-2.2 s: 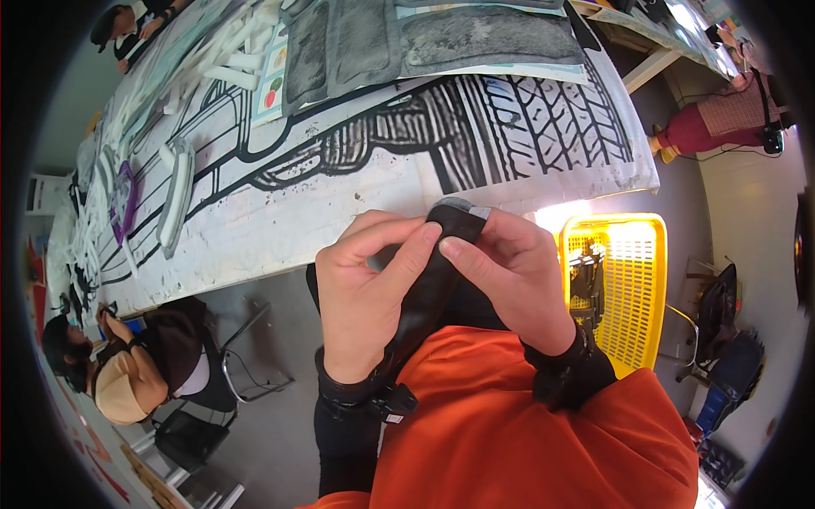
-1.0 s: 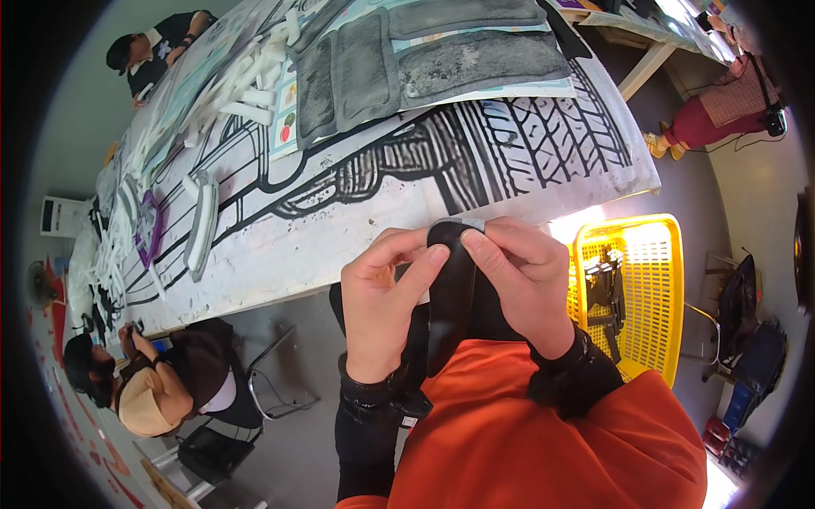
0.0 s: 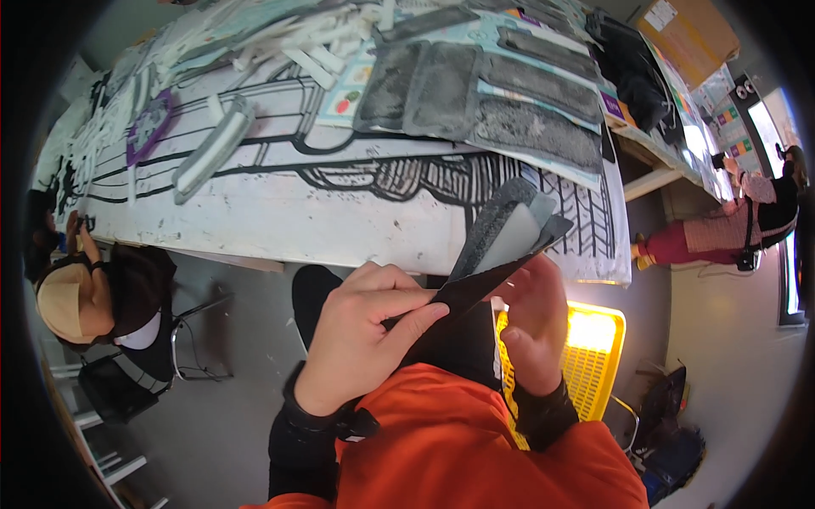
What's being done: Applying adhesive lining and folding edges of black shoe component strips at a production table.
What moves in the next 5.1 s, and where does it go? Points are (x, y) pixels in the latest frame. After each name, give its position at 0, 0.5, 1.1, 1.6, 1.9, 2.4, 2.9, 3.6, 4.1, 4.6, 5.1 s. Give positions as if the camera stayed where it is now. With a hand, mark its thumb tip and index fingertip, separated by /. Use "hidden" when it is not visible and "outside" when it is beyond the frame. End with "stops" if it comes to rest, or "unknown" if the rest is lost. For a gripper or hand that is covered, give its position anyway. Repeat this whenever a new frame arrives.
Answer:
black shoe strip with gray padded lining: (462, 288) (467, 297) (473, 294) (471, 294) (476, 292) (479, 297) (468, 300) (463, 299) (460, 300) (465, 296) (472, 293)
left hand: (434, 312)/(427, 302) (447, 303)/(446, 289) (453, 302)/(451, 292) (453, 305)/(451, 292) (456, 296)/(456, 281) (455, 308)/(458, 286) (449, 308)/(446, 296) (458, 287)/(450, 266) (445, 277)/(444, 272) (449, 279)/(445, 272) (450, 285)/(446, 277)
right hand: (493, 321)/(515, 260) (476, 294)/(481, 262) (488, 286)/(487, 268) (487, 284)/(489, 270) (487, 294)/(494, 259) (496, 302)/(496, 267) (496, 308)/(486, 266) (488, 285)/(489, 266) (486, 290)/(481, 257) (487, 281)/(474, 254) (498, 303)/(491, 250)

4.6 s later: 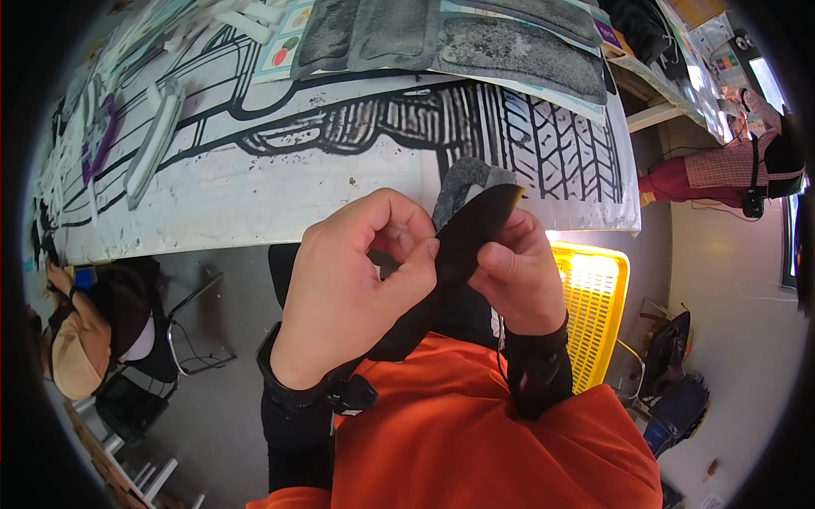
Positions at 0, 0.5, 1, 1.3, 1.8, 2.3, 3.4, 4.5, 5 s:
black shoe strip with gray padded lining: (446, 270) (453, 270) (458, 271) (465, 268) (470, 251) (490, 248) (461, 280) (460, 284) (466, 280)
left hand: (424, 250)/(417, 242) (424, 260)/(417, 250) (427, 273)/(419, 260) (432, 264)/(429, 253) (475, 263)/(460, 207) (503, 278)/(481, 235) (436, 261)/(436, 251) (457, 258)/(450, 234) (479, 245)/(467, 214)
right hand: (473, 249)/(456, 213) (489, 284)/(475, 211) (486, 241)/(482, 209) (491, 226)/(488, 211) (513, 217)/(511, 206) (541, 215)/(540, 202) (489, 229)/(473, 218) (496, 235)/(491, 218) (490, 238)/(497, 228)

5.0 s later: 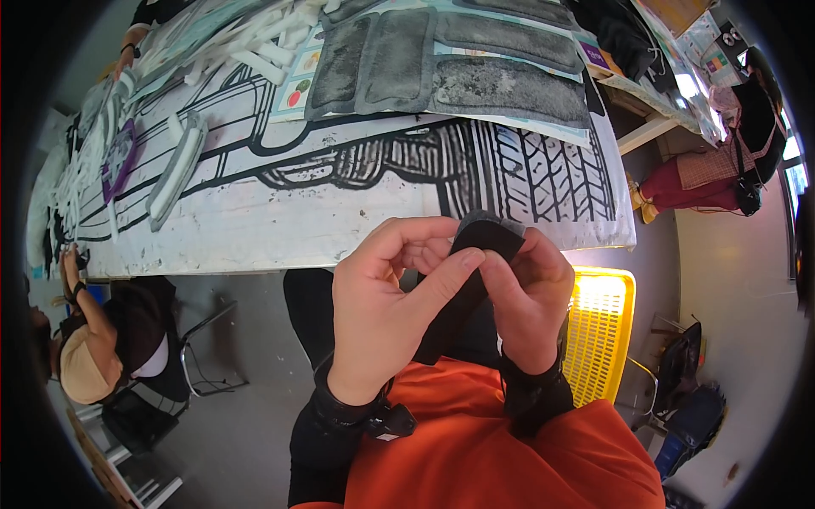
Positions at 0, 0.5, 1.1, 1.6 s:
left hand: (469, 264)/(458, 237) (463, 256)/(468, 240) (454, 244)/(457, 229) (445, 290)/(444, 268)
right hand: (481, 258)/(487, 249) (477, 258)/(486, 250) (472, 245)/(476, 242) (509, 227)/(507, 231)

